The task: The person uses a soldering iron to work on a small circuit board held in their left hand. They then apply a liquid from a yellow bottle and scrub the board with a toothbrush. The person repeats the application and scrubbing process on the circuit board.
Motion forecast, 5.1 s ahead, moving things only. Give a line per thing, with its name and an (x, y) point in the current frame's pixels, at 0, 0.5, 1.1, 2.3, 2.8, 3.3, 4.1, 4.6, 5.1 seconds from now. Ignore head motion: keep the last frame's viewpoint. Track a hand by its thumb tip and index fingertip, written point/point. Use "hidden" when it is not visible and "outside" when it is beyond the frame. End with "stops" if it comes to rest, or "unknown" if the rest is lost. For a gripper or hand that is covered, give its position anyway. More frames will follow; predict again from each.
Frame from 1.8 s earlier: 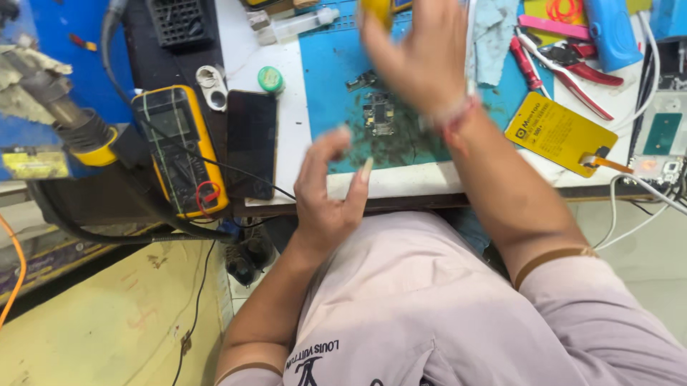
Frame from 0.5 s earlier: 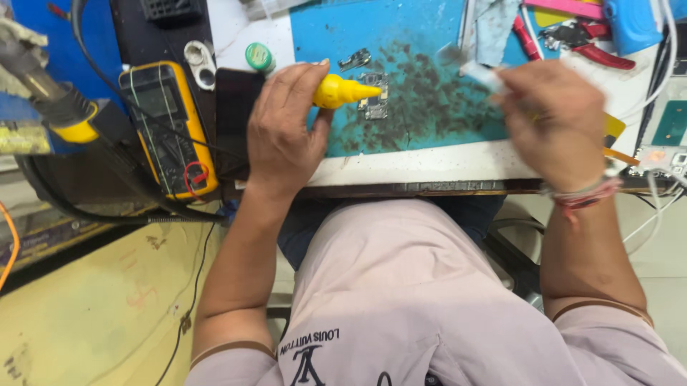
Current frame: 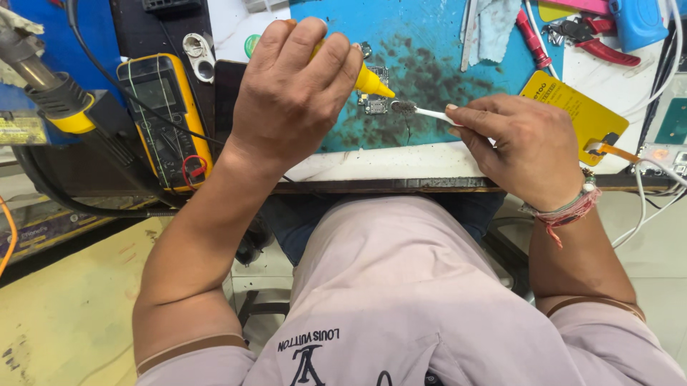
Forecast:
yellow squeeze bottle: (352, 71) (357, 74) (340, 7) (339, 25) stops
white and red toothbrush: (470, 122) (470, 121) (469, 110) (458, 88) (456, 95) (442, 112) (438, 86) (435, 73) (424, 86)
left hand: (336, 74)/(343, 50) (341, 73)/(348, 52) (360, 16)/outside (371, 133)/(368, 97) (372, 131)/(369, 96) (373, 130)/(366, 96) (351, 133)/(369, 96) stops
right hand: (456, 128)/(451, 114) (455, 127)/(450, 113) (448, 111)/(449, 88) (420, 100)/(405, 99) (424, 112)/(405, 107) (419, 108)/(403, 100) (415, 114)/(392, 111) (406, 114)/(387, 113) (403, 112)/(390, 113)

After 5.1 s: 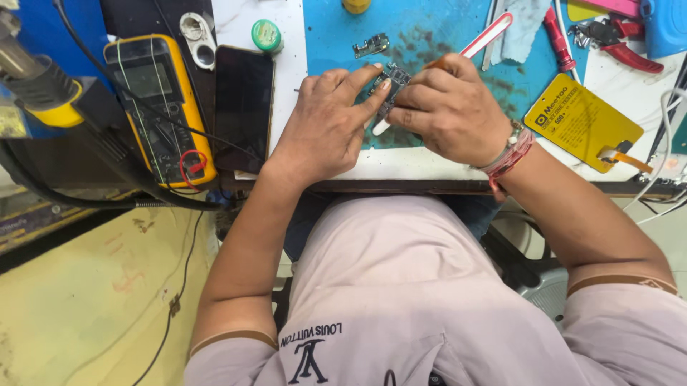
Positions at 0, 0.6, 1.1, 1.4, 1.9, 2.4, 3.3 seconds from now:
white and red toothbrush: (443, 73) (460, 49) (453, 70) (447, 67) (460, 31) (468, 33) (492, 79)
left hand: (358, 124)/(385, 85) (356, 124)/(385, 84) (358, 123)/(387, 86) (359, 122)/(389, 85) (358, 125)/(389, 87) (357, 126)/(387, 89) (387, 129)/(385, 83)
right hand: (418, 101)/(404, 102) (429, 97)/(408, 96) (429, 103)/(405, 104) (432, 99)/(412, 93) (445, 69)/(422, 64) (451, 85)/(428, 77) (439, 67)/(436, 63)

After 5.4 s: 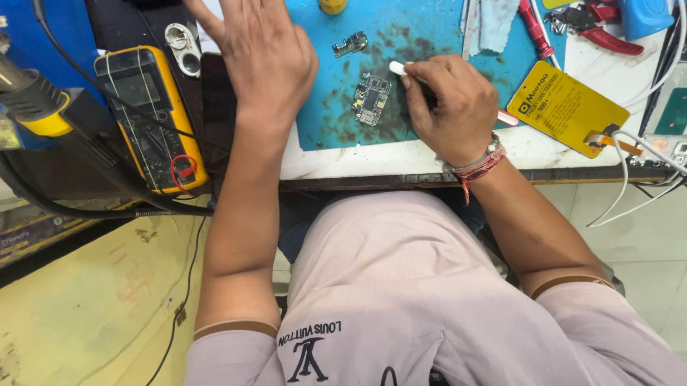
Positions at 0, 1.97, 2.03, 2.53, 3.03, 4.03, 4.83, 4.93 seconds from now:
white and red toothbrush: (453, 94) (458, 95) (456, 97) (452, 101) (455, 100) (456, 97) (459, 95) (446, 109)
right hand: (407, 76)/(412, 70) (409, 81)/(413, 74) (408, 81)/(413, 75) (400, 95)/(402, 88) (404, 92)/(407, 87) (405, 89)/(405, 85) (406, 98)/(406, 96) (397, 118)/(394, 115)

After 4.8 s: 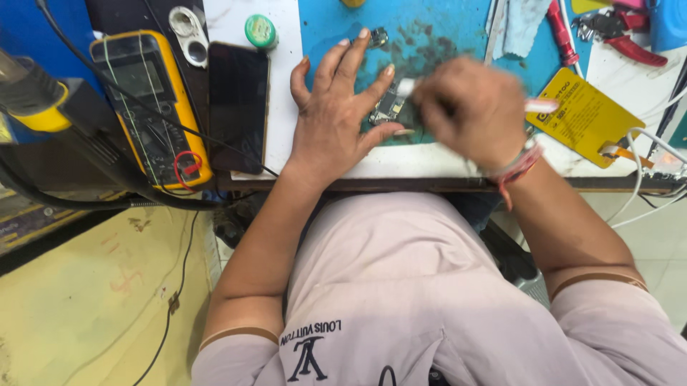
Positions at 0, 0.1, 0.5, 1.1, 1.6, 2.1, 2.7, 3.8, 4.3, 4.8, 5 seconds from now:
yellow squeeze bottle: (353, 3) (353, 3) (353, 3) (353, 3) (353, 3) (353, 3) (353, 3) (353, 3) (395, 25) (441, 49) (461, 59)
white and red toothbrush: (478, 98) (464, 111) (481, 91) (461, 114) (490, 72) (470, 73) (478, 82) (460, 112) (514, 46) stops
left hand: (404, 134)/(389, 75) (403, 133)/(388, 74) (402, 134)/(388, 76) (401, 133)/(389, 73) (398, 130)/(387, 76) (399, 135)/(391, 83) (402, 134)/(387, 74) (397, 125)/(387, 77) (398, 126)/(386, 73) (394, 122)/(384, 83) (394, 122)/(384, 84)
right hand: (422, 97)/(423, 96) (412, 118)/(409, 115) (427, 88)/(427, 84) (408, 124)/(406, 120) (447, 75)/(441, 70) (431, 108)/(410, 107) (433, 86)/(423, 81) (413, 100)/(407, 93) (435, 37)/(447, 10) unknown

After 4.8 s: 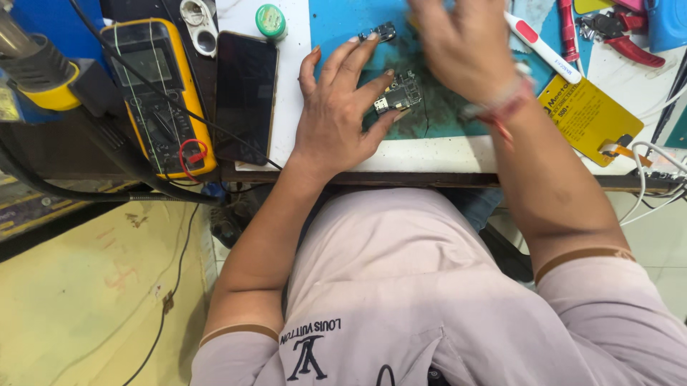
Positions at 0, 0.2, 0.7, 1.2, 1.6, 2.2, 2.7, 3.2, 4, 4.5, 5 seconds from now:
yellow squeeze bottle: (448, 43) (468, 54) (471, 103) (464, 103) (461, 101) (446, 15) hidden hidden hidden hidden hidden
white and red toothbrush: (530, 38) (530, 38) (530, 38) (530, 38) (530, 38) (530, 38) (530, 38) (501, 65) (463, 102) (470, 106) (468, 106)

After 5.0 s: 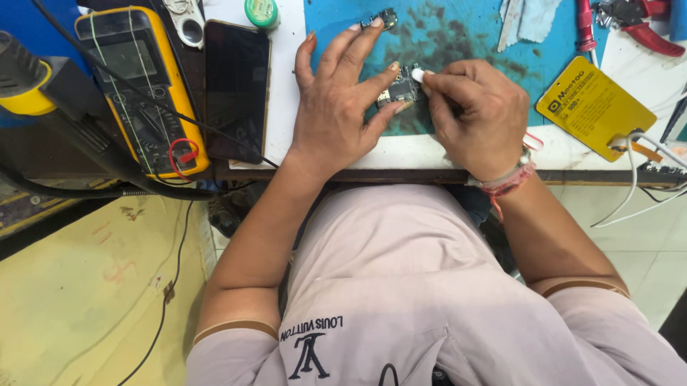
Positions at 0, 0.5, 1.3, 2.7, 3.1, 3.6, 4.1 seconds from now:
white and red toothbrush: (478, 109) (477, 125) (475, 107) (481, 104) (479, 108) (483, 82) (484, 73)
right hand: (432, 92)/(430, 83) (427, 102)/(425, 91) (427, 92)/(422, 90) (423, 90)/(418, 88) (428, 98)/(417, 95) (437, 84)/(424, 84) (438, 83)/(425, 83)

